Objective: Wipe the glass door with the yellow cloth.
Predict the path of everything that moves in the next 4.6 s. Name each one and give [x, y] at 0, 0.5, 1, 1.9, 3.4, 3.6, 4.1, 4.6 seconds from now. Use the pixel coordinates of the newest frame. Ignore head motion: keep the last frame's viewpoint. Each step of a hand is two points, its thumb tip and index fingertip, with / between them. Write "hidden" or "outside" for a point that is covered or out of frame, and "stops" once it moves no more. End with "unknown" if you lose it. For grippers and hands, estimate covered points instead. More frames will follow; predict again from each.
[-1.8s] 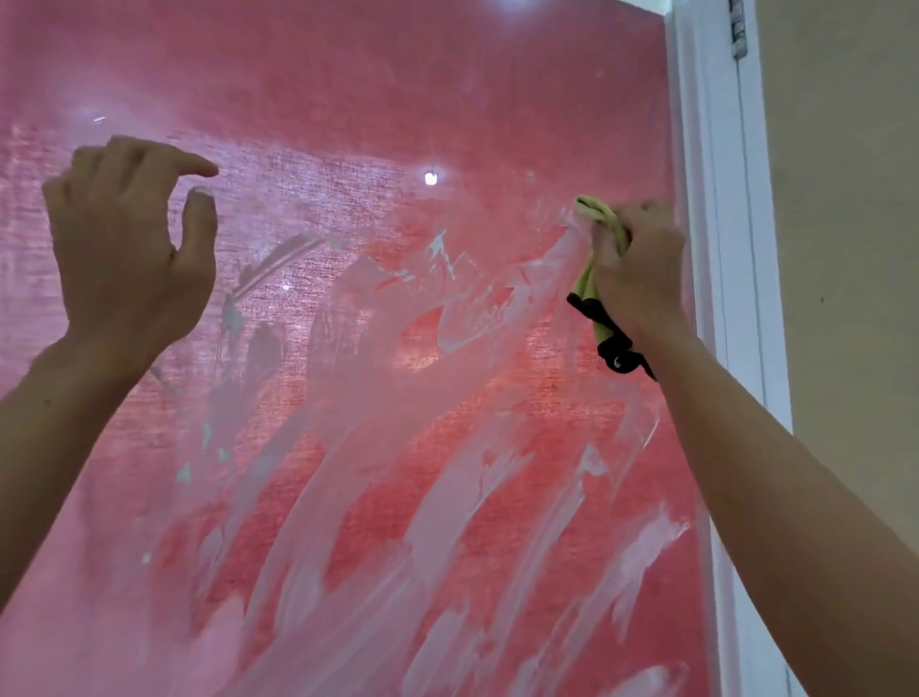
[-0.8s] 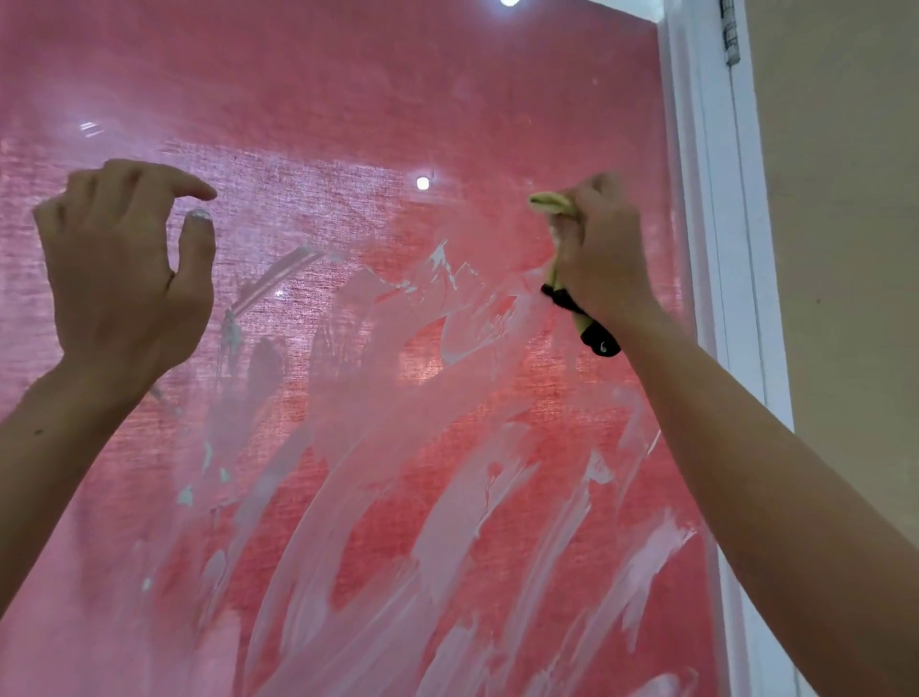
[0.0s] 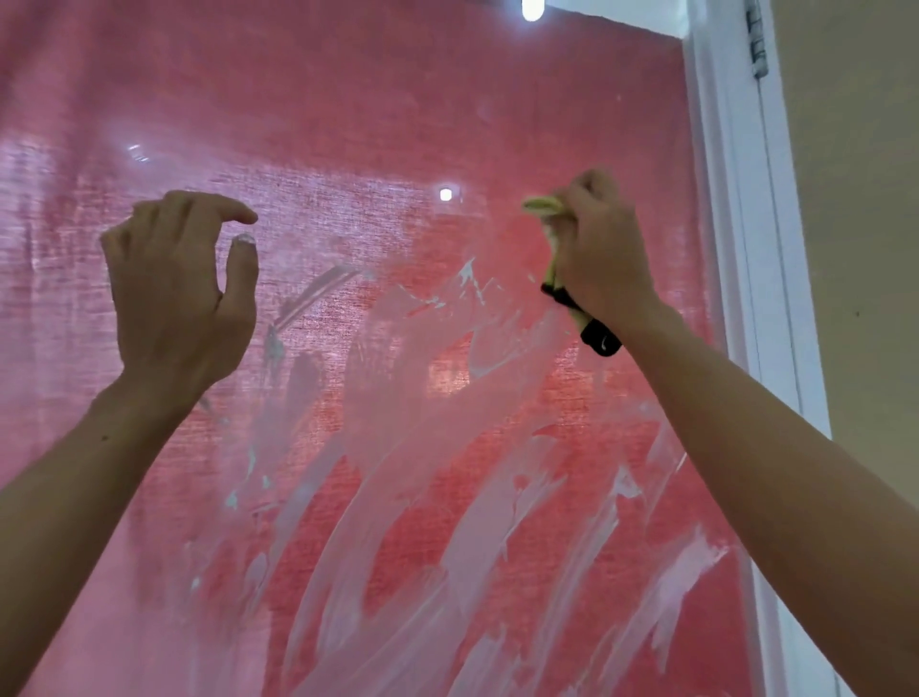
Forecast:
yellow cloth with black trim: [557, 266] [441, 260] [427, 206] [360, 236] [183, 383] [178, 362] [213, 366] [216, 432]
left hand: [240, 243]/[246, 219] [231, 239]/[243, 216] [230, 238]/[244, 217] [104, 233]/[152, 229] outside outside outside outside
right hand: [550, 210]/[548, 216] [440, 241]/[437, 244] [434, 189]/[436, 200] [368, 224]/[371, 231] [217, 359]/[177, 351] [189, 325]/[195, 336] [212, 343]/[219, 345] [227, 410]/[220, 407]

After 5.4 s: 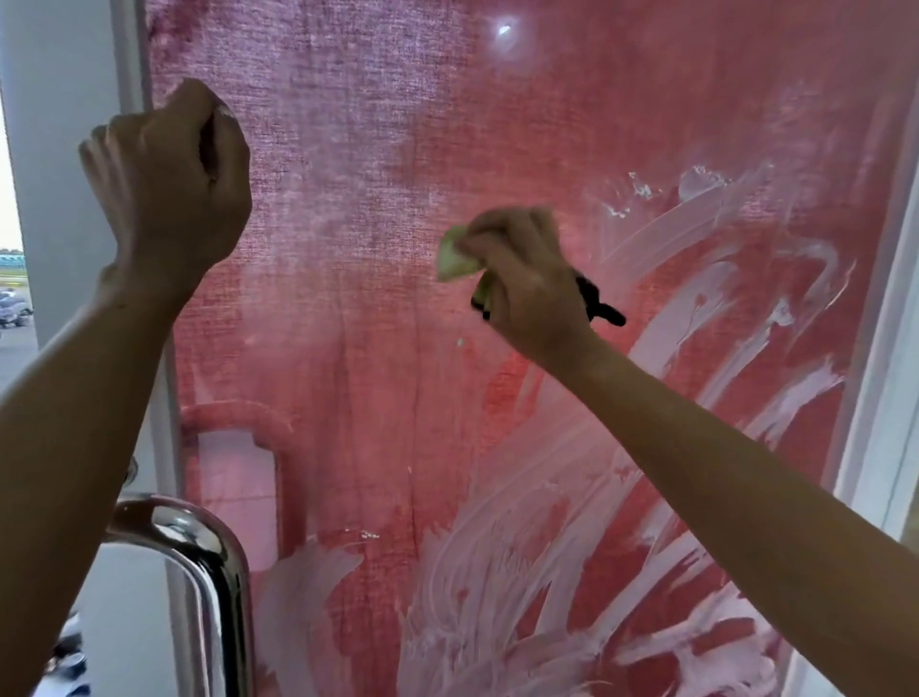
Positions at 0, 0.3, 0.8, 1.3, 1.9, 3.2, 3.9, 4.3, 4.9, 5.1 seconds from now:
yellow cloth with black trim: [462, 259] [443, 333] [389, 419] [363, 438] [368, 447] [550, 357] [643, 306] [724, 272] [792, 177] [769, 175]
left hand: [207, 96]/[211, 147] [209, 131]/[210, 175] [228, 230]/[227, 260] [224, 231]/[222, 266] [222, 232]/[220, 267] [272, 227]/[269, 263] [639, 308]/[637, 301] [712, 276]/[694, 267] [533, 55]/[582, 46] [483, 52]/[534, 39]
right hand: [497, 247]/[473, 246] [459, 310]/[449, 309] [407, 397]/[394, 400] [389, 419]/[373, 419] [395, 421]/[381, 425] [555, 311]/[550, 282] [669, 269]/[686, 247] [745, 253]/[761, 219] [846, 135]/[827, 125] [821, 128]/[791, 126]

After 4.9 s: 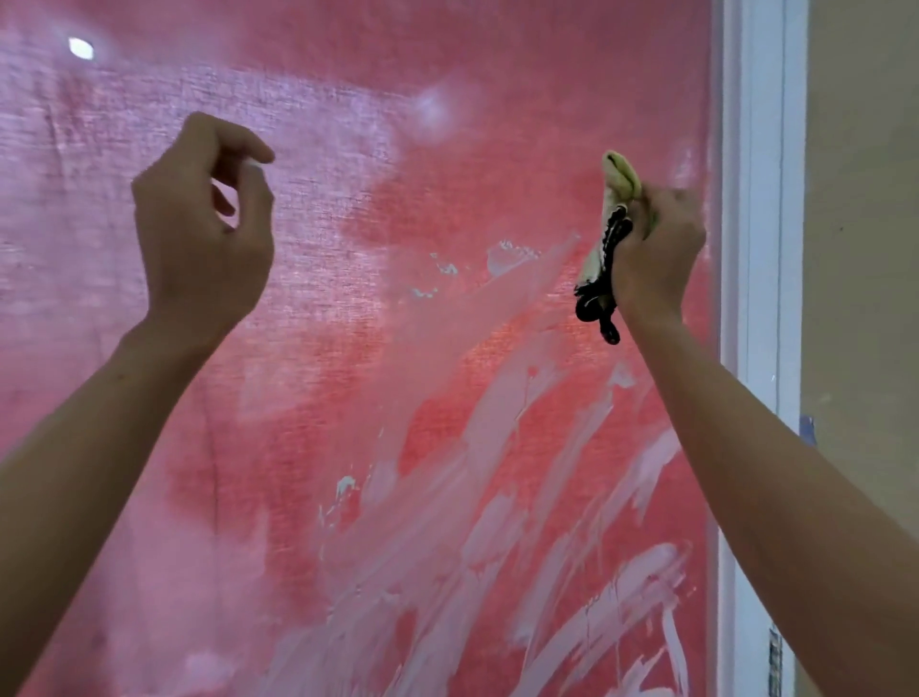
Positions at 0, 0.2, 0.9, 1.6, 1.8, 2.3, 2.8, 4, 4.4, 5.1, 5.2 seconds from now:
yellow cloth with black trim: [606, 244] [576, 245] [482, 256] [478, 225] [378, 322] [337, 376] [332, 408] [335, 440] [351, 417] [320, 525] [348, 467]
left hand: [246, 157]/[274, 150] [199, 155]/[229, 143] [203, 168]/[230, 157] [207, 182]/[230, 169] [199, 182]/[221, 165] [201, 184]/[220, 170] [196, 180]/[217, 170] [207, 266]/[231, 265] [203, 318]/[229, 315] [220, 337]/[241, 339] [221, 341]/[242, 343]
right hand: [638, 206]/[624, 197] [606, 202]/[587, 200] [493, 249]/[489, 232] [491, 231]/[487, 208] [409, 317]/[397, 300] [369, 360]/[353, 353] [366, 387]/[353, 381] [356, 447]/[352, 426] [359, 437]/[362, 399] [341, 521]/[332, 499] [366, 464]/[367, 440]

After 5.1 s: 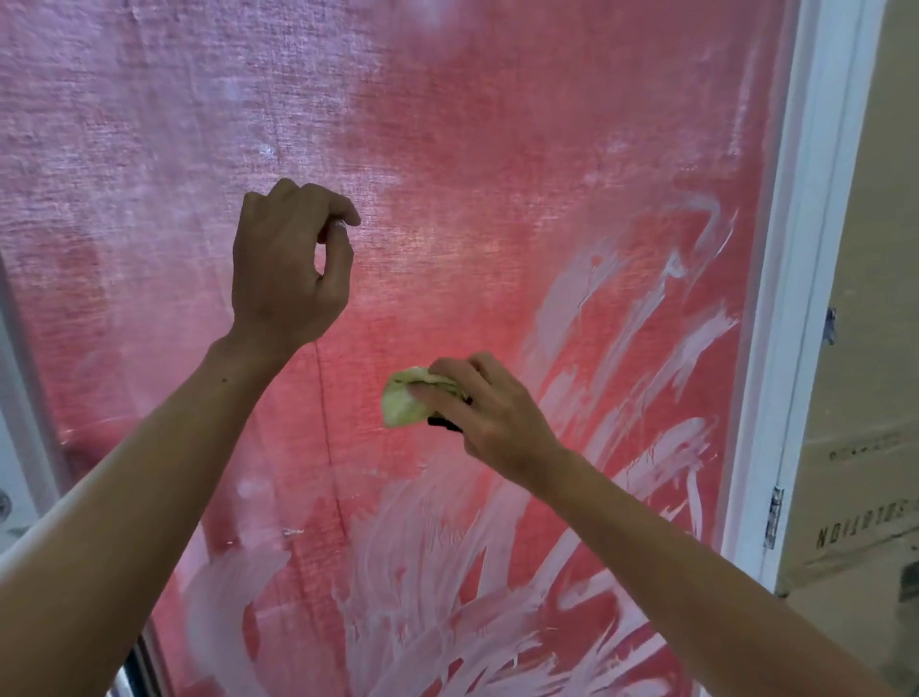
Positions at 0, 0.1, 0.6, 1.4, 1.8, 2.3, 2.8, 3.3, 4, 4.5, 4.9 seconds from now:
yellow cloth with black trim: [414, 398] [435, 348] [408, 410] [421, 389] [427, 424] [561, 409] [623, 405] [690, 389] [703, 454] [737, 442] [738, 419]
left hand: [325, 223]/[342, 226] [326, 227]/[342, 230] [328, 230]/[343, 235] [325, 242]/[343, 247] [347, 261]/[365, 265] [539, 380]/[550, 388] [579, 381]/[591, 393] [690, 346]/[669, 348] [714, 403]/[683, 376] [726, 428]/[737, 402] [759, 445]/[758, 405]
right hand: [432, 395]/[422, 377] [452, 345]/[450, 325] [424, 403]/[413, 387] [439, 402]/[430, 375] [457, 419]/[427, 401] [574, 391]/[572, 358] [681, 372]/[654, 354] [751, 351]/[710, 349] [757, 457]/[740, 424] [763, 449]/[745, 417] [757, 416]/[734, 400]

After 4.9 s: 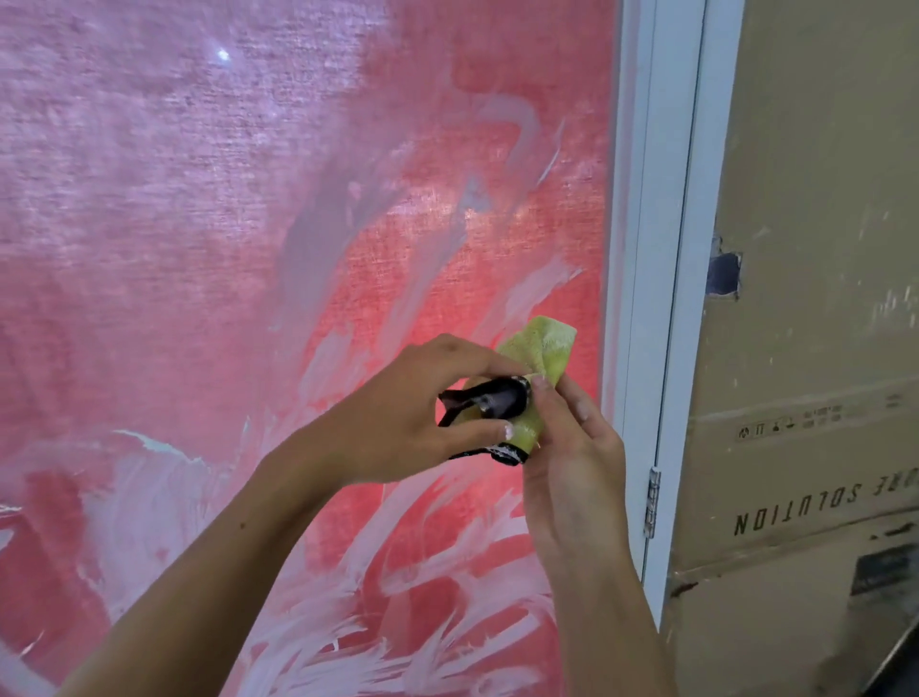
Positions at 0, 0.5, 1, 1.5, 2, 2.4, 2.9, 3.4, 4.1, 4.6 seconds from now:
yellow cloth with black trim: [520, 388] [575, 114] [586, 104] [556, 91] [522, 38] [437, 46] [407, 55] [388, 61] [301, 186] [264, 245]
left hand: [509, 421]/[528, 371] [349, 118]/[363, 123] outside outside [137, 2]/outside [140, 3]/outside [141, 12]/outside [124, 25]/[156, 19] [94, 176]/[116, 173] outside/[9, 193]
right hand: [533, 385]/[526, 364] [587, 119]/[596, 94] [587, 88]/[598, 85] [558, 94]/[561, 81] [528, 39]/[532, 32] [467, 50]/[446, 36] [439, 72]/[415, 52] [420, 69]/[402, 65] [336, 194]/[305, 165] [308, 237]/[270, 215]

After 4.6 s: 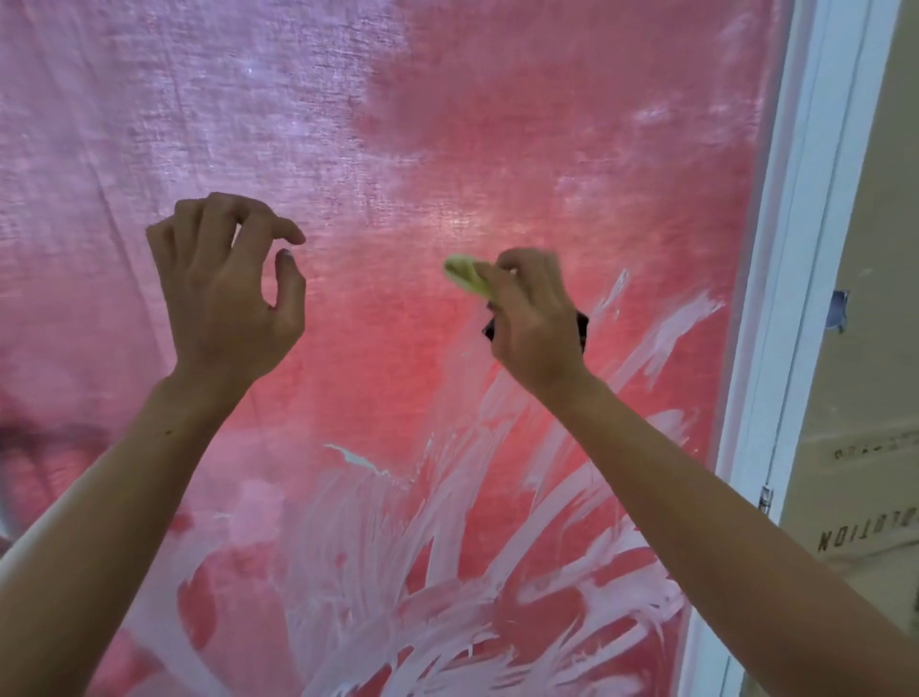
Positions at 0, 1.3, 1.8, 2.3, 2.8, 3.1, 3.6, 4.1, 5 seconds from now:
yellow cloth with black trim: [472, 282] [278, 253] [213, 210] [142, 177] [179, 17] [91, 161] [4, 234] outside [206, 307]
left hand: [274, 252]/[287, 236] [56, 227]/[111, 249] outside/[26, 186] outside outside outside outside outside outside
right hand: [512, 276]/[484, 256] [318, 235]/[276, 223] [255, 207]/[193, 182] [207, 169]/[128, 138] [224, 40]/[188, 3] [170, 155]/[88, 132] [88, 204]/[2, 194] [141, 15]/outside [46, 297]/[8, 282]

